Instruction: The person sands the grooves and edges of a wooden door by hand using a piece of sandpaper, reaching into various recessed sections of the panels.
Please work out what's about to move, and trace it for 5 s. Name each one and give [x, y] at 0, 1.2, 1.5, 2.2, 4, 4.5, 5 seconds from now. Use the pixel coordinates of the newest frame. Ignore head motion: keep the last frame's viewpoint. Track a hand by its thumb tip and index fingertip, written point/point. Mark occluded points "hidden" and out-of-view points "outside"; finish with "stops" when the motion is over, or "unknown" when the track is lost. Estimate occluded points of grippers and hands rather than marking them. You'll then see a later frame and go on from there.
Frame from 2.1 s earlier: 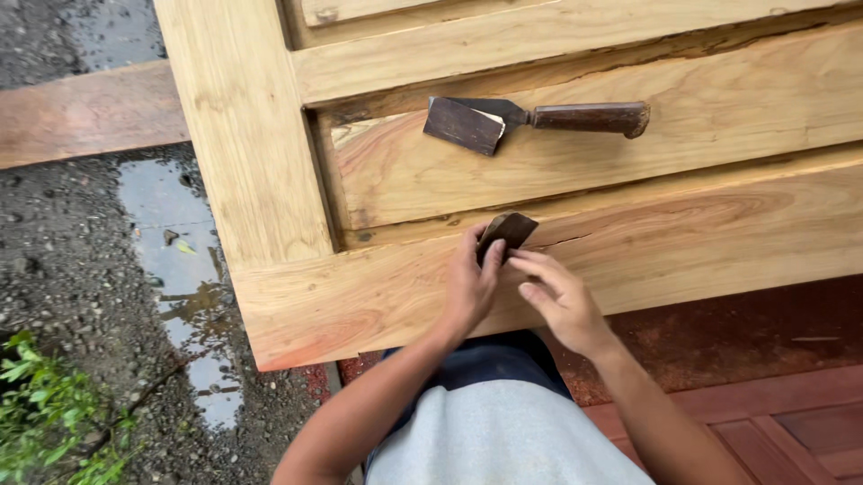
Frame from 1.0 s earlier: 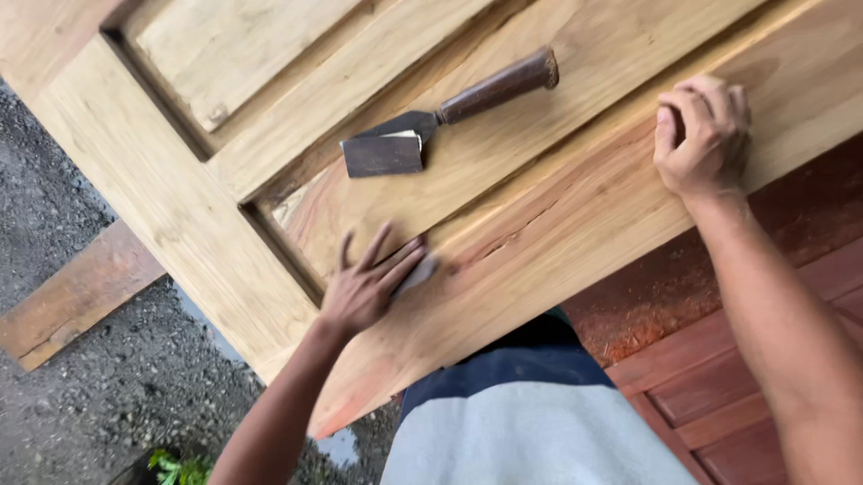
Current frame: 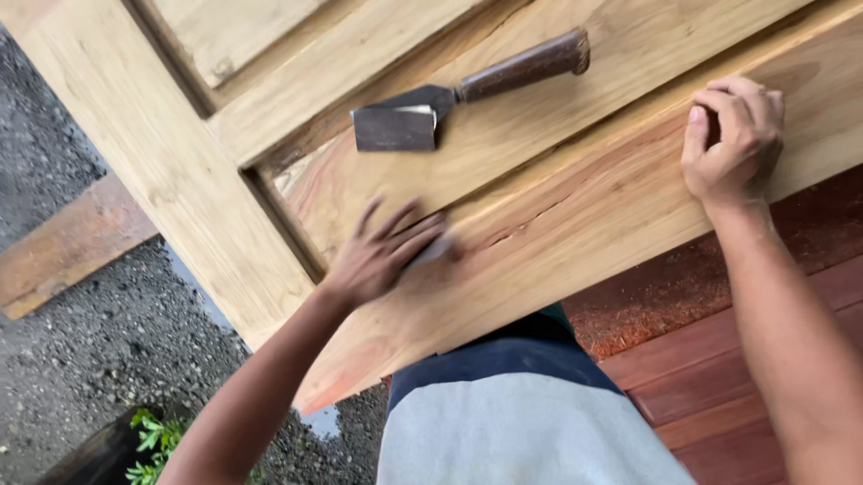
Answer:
folded dark brown sandpaper: [431, 248] [561, 181] [582, 174] [499, 221] [368, 249] [427, 223] [429, 236]
left hand: [409, 254]/[440, 225] [544, 190]/[571, 155] [555, 181]/[596, 141] [478, 230]/[506, 191] [376, 246]/[369, 247] [428, 213]/[436, 200] [421, 240]/[427, 228]
right hand: [704, 107]/[700, 98] [707, 107]/[699, 98] [698, 106]/[700, 103] [720, 101]/[710, 96] [692, 67]/[679, 73] unknown

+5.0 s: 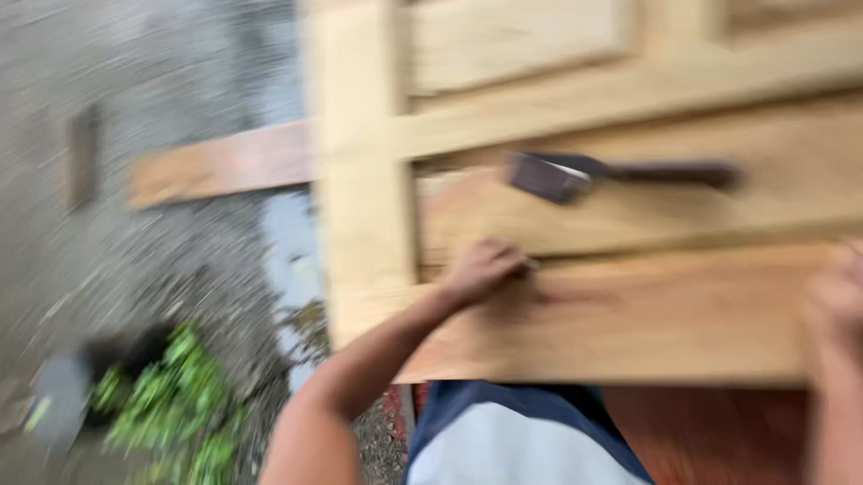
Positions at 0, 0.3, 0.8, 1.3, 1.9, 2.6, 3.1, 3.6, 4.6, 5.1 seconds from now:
folded dark brown sandpaper: [523, 267] [474, 255] [574, 254] [596, 255] [789, 239] outside [752, 251] [615, 254] [686, 248] [637, 252]
left hand: [514, 267]/[524, 259] [471, 249]/[481, 246] [574, 254]/[584, 246] [605, 256]/[614, 244] [739, 229]/[801, 215] outside [741, 250]/[763, 239] [631, 257]/[613, 245] [675, 240]/[689, 231] [635, 247]/[637, 238]

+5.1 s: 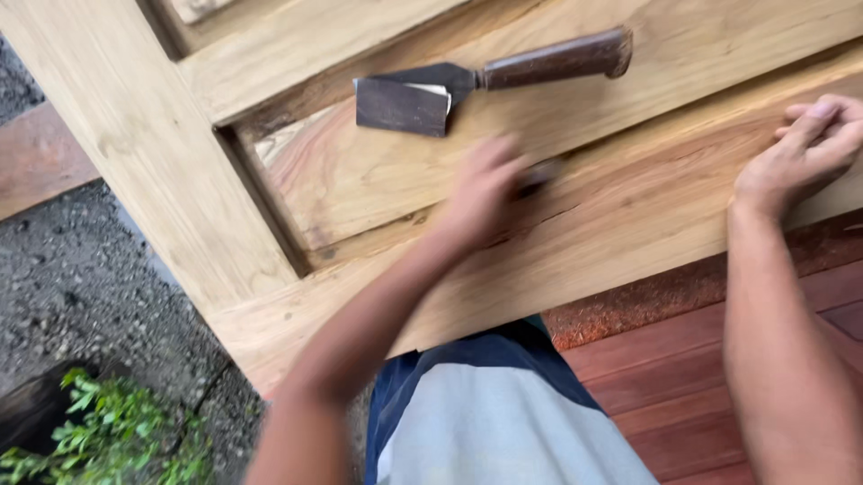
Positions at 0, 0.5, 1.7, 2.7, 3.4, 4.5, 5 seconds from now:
folded dark brown sandpaper: [535, 178] [378, 294] [556, 183] [527, 191] [544, 184] [617, 129] [527, 170]
left hand: [532, 172]/[532, 161] [383, 281]/[370, 276] [190, 233]/[178, 239] [191, 246]/[180, 246] [186, 245]/[176, 244] stops
right hand: [837, 102]/[820, 102] [408, 330]/[412, 284] [553, 197]/[542, 186] [564, 186]/[521, 198] [566, 175]/[549, 188] [602, 139]/[635, 127] [511, 171]/[507, 172]

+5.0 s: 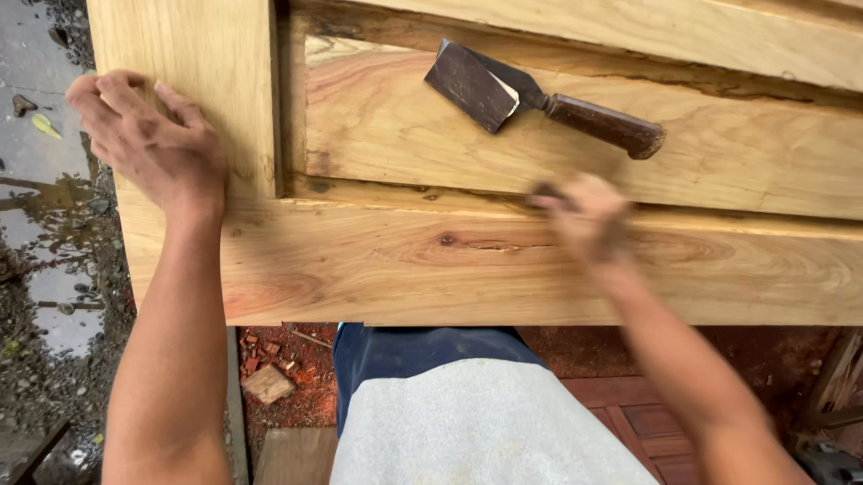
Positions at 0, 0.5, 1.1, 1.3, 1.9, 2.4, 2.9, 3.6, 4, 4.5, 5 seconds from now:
folded dark brown sandpaper: [549, 197] [398, 193] [357, 191] [490, 201] [317, 191] [307, 186] [717, 228] [464, 245] [434, 259] stops
wide chisel with wooden handle: [560, 109] [560, 109] [560, 109] [560, 109] [560, 109] [560, 109] [560, 109] [560, 109] [560, 109] [587, 91] outside
left hand: [149, 92]/[143, 89] [149, 97]/[139, 88] [158, 91]/[143, 91] [165, 97]/[145, 92] [151, 92]/[140, 92] [158, 94]/[138, 90] [165, 86]/[146, 75] [289, 263]/[297, 227] [275, 266]/[284, 227] [279, 32]/[252, 3] outside
right hand: [535, 192]/[532, 191] [389, 192]/[424, 203] [354, 191]/[351, 172] [477, 200]/[497, 199] [316, 182]/[345, 193] [301, 184]/[322, 190] [709, 208]/[719, 223] [471, 229]/[490, 234] [490, 214]/[529, 203] [647, 63]/[661, 84] outside

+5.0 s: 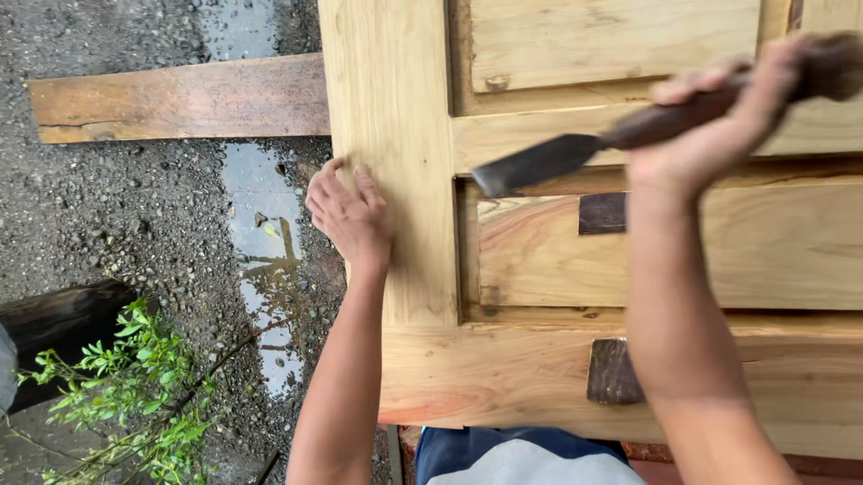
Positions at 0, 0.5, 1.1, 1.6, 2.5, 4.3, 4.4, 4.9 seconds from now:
wide chisel with wooden handle: [641, 129] [576, 114] [569, 100] [576, 113] [563, 97] [595, 130] [587, 114] [612, 119]
right hand: [788, 50]/[779, 41] [705, 41]/[675, 44] [674, 15]/[638, 41] [690, 40]/[656, 50] [666, 16]/[645, 45] [699, 70]/[661, 76] [682, 48]/[632, 82] [717, 50]/[664, 70]

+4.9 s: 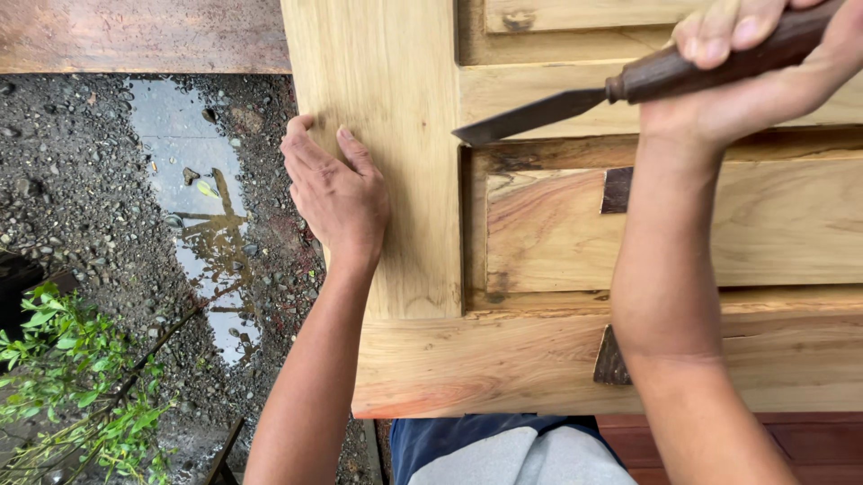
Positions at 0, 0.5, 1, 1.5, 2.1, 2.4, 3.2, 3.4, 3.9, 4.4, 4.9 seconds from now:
folded dark brown sandpaper: [612, 357] [612, 357] [612, 357] [612, 357] [602, 339] [467, 293] [471, 153] [460, 244] [465, 220] [478, 211] [453, 149]
wide chisel with wooden handle: [643, 79] [846, 164] [842, 229] outside [817, 211] stops
left hand: [340, 131]/[307, 117] [381, 137]/[375, 106] [479, 322]/[493, 302] [441, 279]/[456, 257] [361, 161]/[326, 138] [356, 163]/[326, 133] [365, 162]/[330, 128] [371, 171]/[343, 134] [366, 207]/[361, 163] [381, 41]/outside outside
right hand: [855, 3]/[767, 27] [807, 167]/[790, 184] [737, 248]/[753, 195] [684, 200]/[722, 153] [595, 332]/[609, 318] [474, 297]/[472, 266] [455, 194]/[466, 167] [463, 235]/[471, 210] [466, 209]/[485, 196] [480, 205]/[493, 192] [460, 172]/[453, 153]

